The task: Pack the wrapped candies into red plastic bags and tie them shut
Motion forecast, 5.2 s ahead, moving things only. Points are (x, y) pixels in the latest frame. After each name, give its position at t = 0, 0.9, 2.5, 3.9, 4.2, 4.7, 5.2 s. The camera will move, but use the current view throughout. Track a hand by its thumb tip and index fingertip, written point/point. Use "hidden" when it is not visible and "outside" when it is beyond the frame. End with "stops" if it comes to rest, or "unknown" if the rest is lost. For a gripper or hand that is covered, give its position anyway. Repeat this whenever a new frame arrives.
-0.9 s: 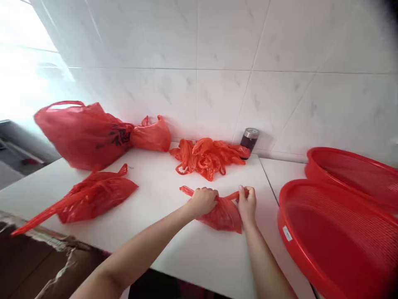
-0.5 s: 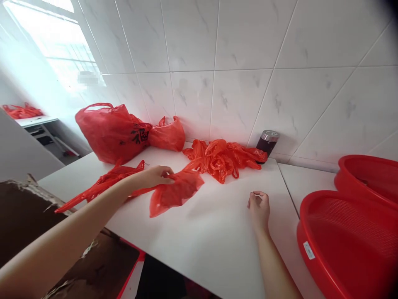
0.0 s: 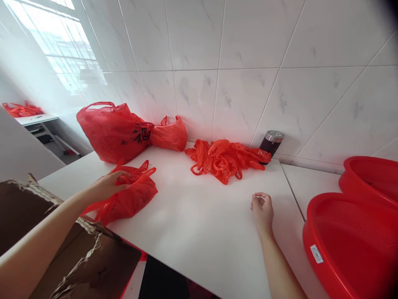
tied red plastic bag of candies: (170, 191) (149, 188) stops
red plastic bag: hidden hidden hidden hidden (248, 121) (234, 204) (239, 232)
red plastic colander: (374, 181) outside (349, 182) (344, 202) stops
right hand: (255, 195)/(257, 197) outside outside/(379, 221) unknown

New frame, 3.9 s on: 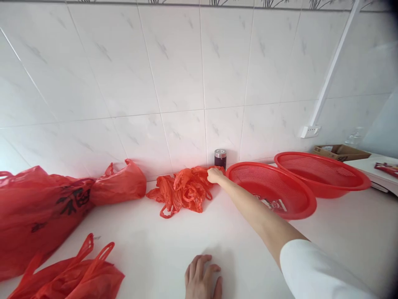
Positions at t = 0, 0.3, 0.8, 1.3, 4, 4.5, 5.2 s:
red plastic bag: hidden (198, 151) (215, 236) (229, 262) hidden (246, 289) (224, 283)
handful of wrapped candies: hidden hidden hidden (267, 208) (258, 205) (234, 233) (221, 270)
left hand: (212, 277)/(217, 271) (212, 274)/(216, 264) (192, 247)/(180, 228) (194, 248)/(200, 241) unknown

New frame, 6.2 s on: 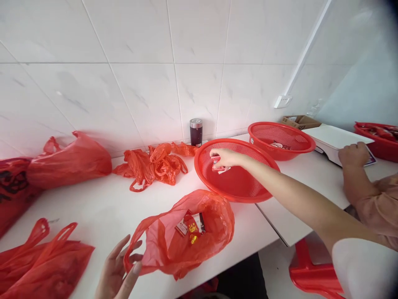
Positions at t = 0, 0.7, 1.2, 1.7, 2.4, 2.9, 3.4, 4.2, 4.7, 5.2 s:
red plastic bag: (185, 237) (181, 241) (179, 244) (185, 234) (172, 218) (165, 235) (159, 247) (158, 229) (166, 232) (158, 232)
red plastic colander: (236, 169) (236, 169) (238, 178) (238, 163) stops
handful of wrapped candies: (191, 226) (191, 226) (191, 225) (189, 216) hidden hidden hidden hidden hidden hidden
handful of wrapped candies: (220, 165) (181, 235) (181, 236) (182, 229) hidden hidden hidden hidden hidden hidden
right hand: (216, 171)/(210, 161) (200, 232)/(192, 223) (222, 223)/(217, 201) (223, 185)/(215, 184) (224, 157)/(224, 150) (223, 156)/(220, 153) (140, 200)/(130, 200) (159, 191)/(150, 188) (161, 191)/(165, 199) (181, 186)/(190, 192)

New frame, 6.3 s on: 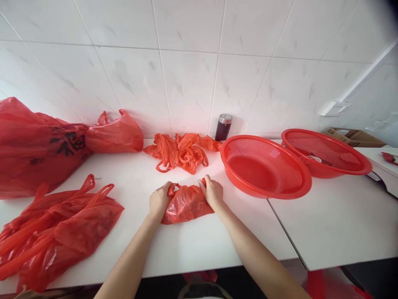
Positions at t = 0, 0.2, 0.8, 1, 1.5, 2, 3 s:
red plastic bag: (187, 203) (183, 206) (187, 207) (187, 207) (187, 209) (187, 209) (162, 200)
left hand: (174, 191)/(175, 191) (169, 185)/(174, 189) (181, 191)/(181, 194) (180, 195)/(181, 193) (175, 189)/(180, 194) (166, 196)/(170, 203) (163, 186)/(161, 184)
right hand: (200, 181)/(203, 183) (191, 190)/(198, 186) (197, 193)/(196, 191) (196, 193)/(196, 191) (203, 182)/(206, 192) (213, 176)/(211, 186) (208, 178)/(207, 187)

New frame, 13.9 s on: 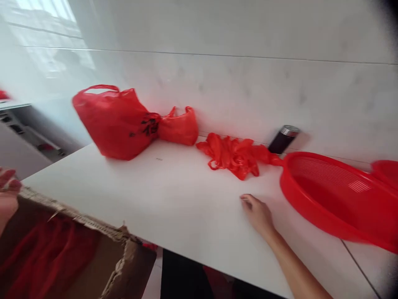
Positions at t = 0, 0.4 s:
right hand: (244, 202)/(240, 200) (280, 242)/(270, 233)

